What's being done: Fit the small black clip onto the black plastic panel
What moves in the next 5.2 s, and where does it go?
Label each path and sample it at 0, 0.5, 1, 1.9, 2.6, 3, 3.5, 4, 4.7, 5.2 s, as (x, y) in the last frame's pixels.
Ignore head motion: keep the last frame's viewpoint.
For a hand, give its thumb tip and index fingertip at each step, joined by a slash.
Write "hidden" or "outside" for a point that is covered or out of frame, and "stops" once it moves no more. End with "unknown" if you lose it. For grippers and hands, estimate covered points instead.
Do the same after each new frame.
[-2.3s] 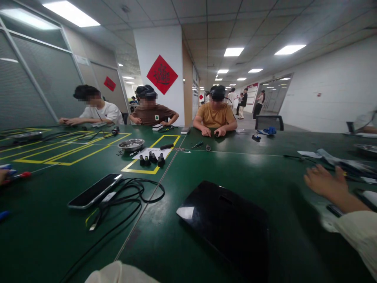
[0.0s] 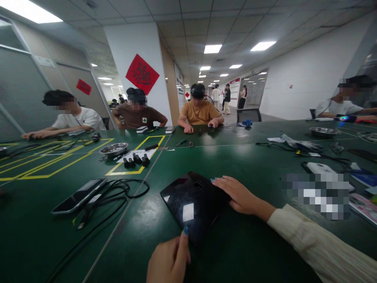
glossy black plastic panel: (194, 204) (193, 202) (187, 191) (176, 175) (197, 193) (194, 197) (193, 201) (197, 195) (209, 245) (205, 248)
small black clip: hidden hidden hidden (207, 190) (219, 181) (218, 185) (216, 187) (216, 185) (222, 202) (224, 201)
left hand: (185, 233)/(189, 265) (199, 232)/(192, 253) (171, 209)/(169, 229) (151, 171)/(149, 181) (196, 207)/(187, 225) (188, 211)/(183, 226) (180, 220)/(177, 234) (190, 218)/(185, 226) (211, 175)/(214, 170) (221, 178)/(225, 179)
right hand: (234, 201)/(213, 185) (230, 198)/(215, 180) (217, 202)/(211, 179) (210, 196)/(207, 187) (229, 178)/(225, 168) (224, 182)/(222, 171) (221, 181)/(217, 175) (220, 181)/(216, 172) (228, 197)/(213, 187) (229, 199)/(213, 189)

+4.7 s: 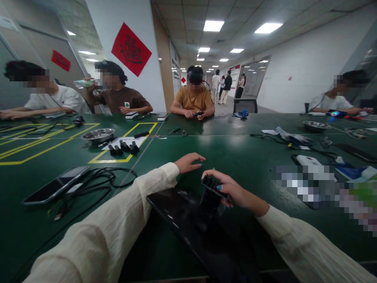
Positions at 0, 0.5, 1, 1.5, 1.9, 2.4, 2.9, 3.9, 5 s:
glossy black plastic panel: (197, 232) (194, 227) (199, 195) (205, 173) (202, 174) (201, 176) stops
small black clip: (211, 195) (213, 194) (210, 181) hidden hidden hidden hidden (211, 172) (212, 173)
left hand: (202, 166)/(206, 161) (212, 169)/(217, 169) (171, 162)/(168, 159) (185, 170)/(186, 166) (186, 175)/(180, 169) (185, 175)/(181, 168) (183, 174)/(180, 174) (183, 176)/(183, 176) (184, 177)/(183, 170)
right hand: (218, 190)/(203, 178) (219, 192)/(203, 181) (215, 177)/(206, 169) (217, 174)/(213, 168) (213, 172)/(206, 166) (211, 174)/(206, 166) (210, 175)/(208, 166) stops

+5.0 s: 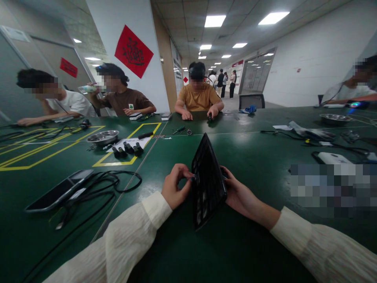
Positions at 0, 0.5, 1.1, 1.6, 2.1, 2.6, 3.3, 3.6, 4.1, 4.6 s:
glossy black plastic panel: (207, 180) (208, 180) (206, 180) (204, 181) (202, 181) (205, 181) (204, 183) (204, 183) (203, 183) (200, 185)
small black clip: (224, 175) (224, 174) (224, 175) (220, 177) (218, 179) (222, 177) (221, 179) (221, 179) (220, 180) (217, 183)
left hand: (192, 180)/(190, 173) (194, 179)/(192, 176) (191, 175)/(194, 183) (188, 174)/(186, 193) (188, 175)/(185, 193) (190, 176)/(185, 194) (195, 179)/(192, 190) (195, 180)/(190, 190) (193, 182)/(193, 185) (194, 180)/(194, 186)

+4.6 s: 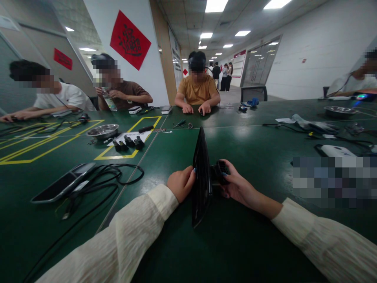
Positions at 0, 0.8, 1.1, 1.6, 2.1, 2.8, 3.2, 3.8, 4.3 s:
right hand: (223, 175)/(220, 163) (223, 175)/(219, 162) (223, 175)/(219, 162) (224, 173)/(219, 163) (226, 174)/(220, 164) (225, 170)/(220, 158) stops

